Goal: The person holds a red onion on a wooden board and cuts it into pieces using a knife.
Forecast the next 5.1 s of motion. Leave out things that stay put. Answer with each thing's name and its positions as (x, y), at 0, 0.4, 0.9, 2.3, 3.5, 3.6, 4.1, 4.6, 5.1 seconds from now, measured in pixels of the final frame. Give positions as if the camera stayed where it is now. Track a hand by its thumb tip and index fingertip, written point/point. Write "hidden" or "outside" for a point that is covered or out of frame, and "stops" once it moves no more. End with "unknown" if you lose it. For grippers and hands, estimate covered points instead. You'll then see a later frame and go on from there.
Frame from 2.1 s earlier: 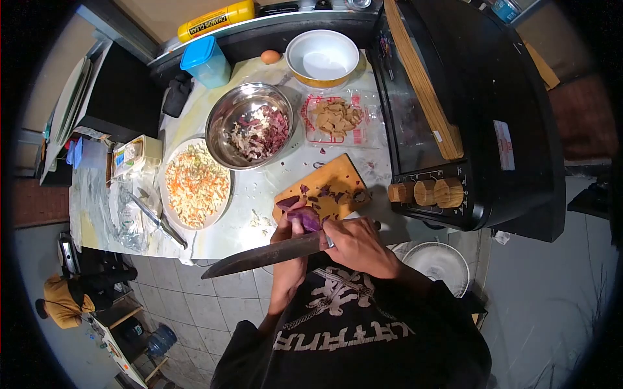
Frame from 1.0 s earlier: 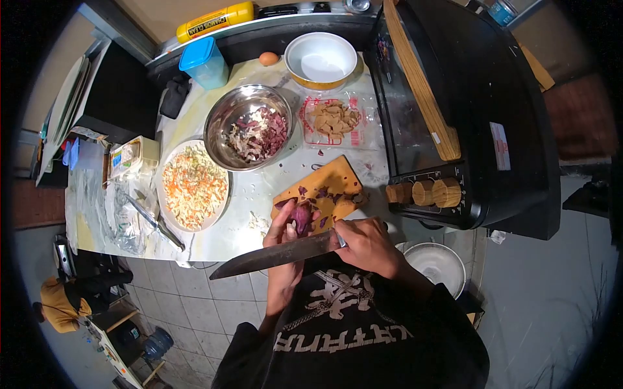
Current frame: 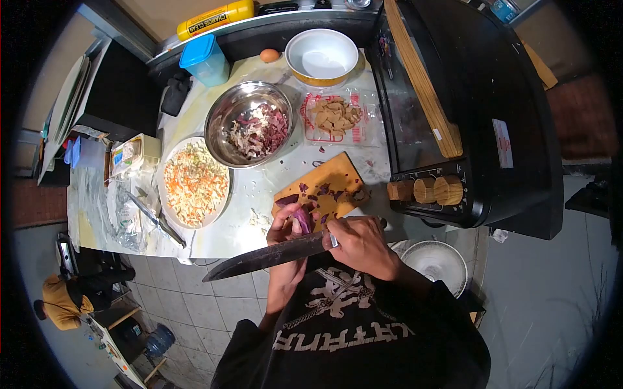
left hand: (296, 220)/(298, 204) (294, 220)/(301, 211) (287, 216)/(304, 198) (290, 214)/(306, 197) (285, 219)/(295, 198) (284, 220)/(293, 198) (288, 221)/(299, 199) (276, 225)/(285, 202) (290, 225)/(301, 202)

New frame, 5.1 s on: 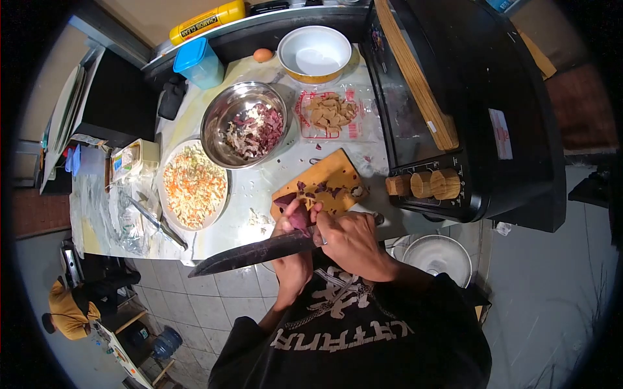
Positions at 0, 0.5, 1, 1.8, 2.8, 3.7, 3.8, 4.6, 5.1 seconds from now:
large kitchen knife: (269, 249) (271, 248) (269, 244) (273, 244) (269, 236) (269, 231) (268, 230) (270, 226) (282, 205)
left hand: (284, 224)/(296, 201) (288, 222)/(301, 204) (284, 223)/(293, 203) (278, 221)/(291, 203) (284, 221)/(288, 202) (296, 226)/(296, 213) (300, 227)/(300, 215) (301, 225)/(306, 214) (285, 216)/(298, 200)
right hand: (320, 233)/(326, 226) (324, 228)/(323, 210) (322, 224)/(319, 205) (323, 221)/(324, 211) (319, 217)/(322, 212) (326, 217)/(327, 207) (331, 220)/(325, 206) (330, 214)/(329, 202) (327, 213)/(330, 203)

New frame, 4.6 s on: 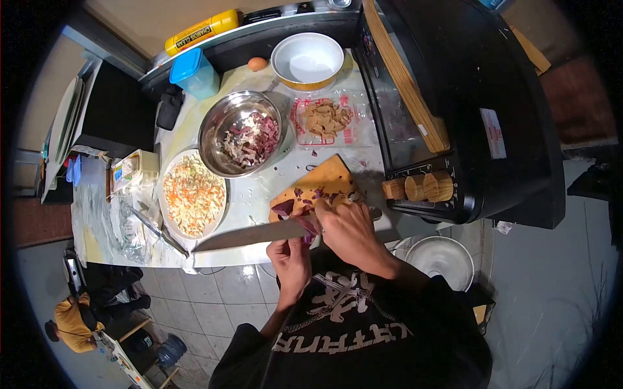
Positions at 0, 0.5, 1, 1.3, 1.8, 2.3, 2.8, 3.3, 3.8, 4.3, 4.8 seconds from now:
large kitchen knife: (268, 232) (278, 212) (289, 203) (275, 250) (274, 253) (274, 258) (272, 260) (271, 255) (269, 252) (274, 244) (284, 199)
left hand: (298, 231)/(303, 220) (281, 222)/(294, 207) (288, 223)/(296, 206) (297, 224)/(297, 207) (303, 230)/(295, 209) (309, 232)/(301, 215) (294, 227)/(294, 211) (303, 232)/(301, 217) (300, 235)/(297, 220) (303, 237)/(298, 222) (286, 225)/(294, 214)
right hand: (326, 220)/(325, 208) (323, 219)/(326, 209) (320, 225)/(328, 220) (319, 233)/(325, 228) (320, 236)/(326, 231) (318, 233)/(322, 229) (320, 234)/(324, 230) (318, 234)/(322, 226) (320, 229)/(322, 223) (323, 226)/(327, 219) (328, 219)/(338, 213)

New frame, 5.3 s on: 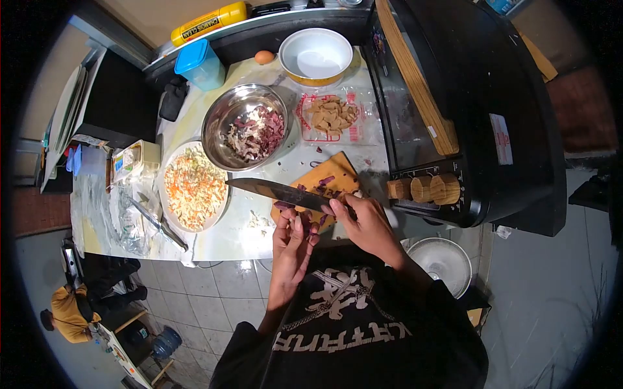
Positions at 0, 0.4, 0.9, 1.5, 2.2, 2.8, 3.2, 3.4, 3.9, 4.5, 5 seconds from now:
large kitchen knife: (292, 195) (293, 192) (294, 190) (286, 187) (276, 252) (274, 254) (274, 258) (276, 259) (275, 263) (275, 260) (280, 258)
left hand: (296, 223)/(298, 214) (303, 224)/(298, 202) (316, 231)/(303, 205) (290, 223)/(296, 207) (298, 223)/(294, 205) (299, 226)/(295, 210) (290, 224)/(298, 211) (290, 223)/(300, 213) (295, 225)/(303, 217) (308, 232)/(303, 218) (284, 224)/(291, 212)
right hand: (334, 202)/(335, 210) (332, 201)/(331, 206) (340, 191)/(348, 210) (321, 211)/(329, 214) (320, 240)/(327, 233) (321, 235)/(327, 232) (321, 238)/(325, 233) (322, 238)/(326, 232) (320, 238)/(324, 228) (326, 235)/(328, 226) (323, 234)/(326, 229)

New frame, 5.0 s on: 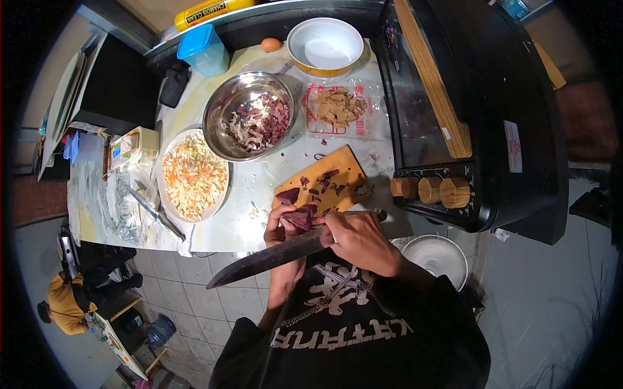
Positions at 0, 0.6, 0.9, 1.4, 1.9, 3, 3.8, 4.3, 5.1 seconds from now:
large kitchen knife: (282, 254) (275, 247) (273, 245) (272, 243) (273, 250) (280, 248) (280, 242) (279, 240) (278, 237)
left hand: (287, 220)/(295, 207) (286, 214)/(302, 204) (285, 214)/(302, 206) (292, 215)/(305, 208) (292, 218)/(307, 212) (305, 229)/(308, 217) (302, 230)/(298, 218) (301, 229)/(293, 219) (298, 232)/(287, 220)

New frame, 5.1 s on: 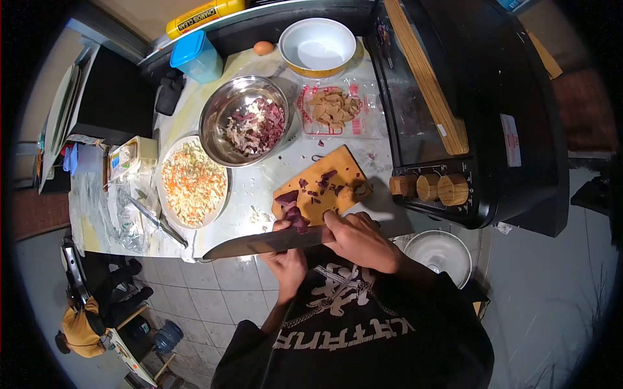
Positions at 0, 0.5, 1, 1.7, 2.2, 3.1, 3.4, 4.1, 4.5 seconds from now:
large kitchen knife: (278, 240) (286, 248) (288, 256) (288, 250) (290, 246) (292, 245) (291, 247) (293, 239) (289, 243)
red onion half: (296, 220) (298, 220) (310, 223) (304, 221) (308, 218) (306, 217) (306, 219) (312, 217) (305, 217)
left hand: (298, 235)/(286, 223) (280, 230)/(282, 203) (298, 237)/(303, 221) (289, 235)/(298, 220) (300, 240)/(301, 215) (282, 217)/(307, 202) (288, 216)/(310, 204) (296, 224)/(312, 208) (285, 217)/(317, 226)
right hand: (324, 239)/(332, 226) (333, 227)/(341, 222) (337, 231)/(344, 224) (336, 228)/(341, 220) (338, 223)/(344, 216) (335, 232)/(344, 224) (334, 238)/(343, 228) (338, 239)/(345, 225) (333, 238)/(340, 227)

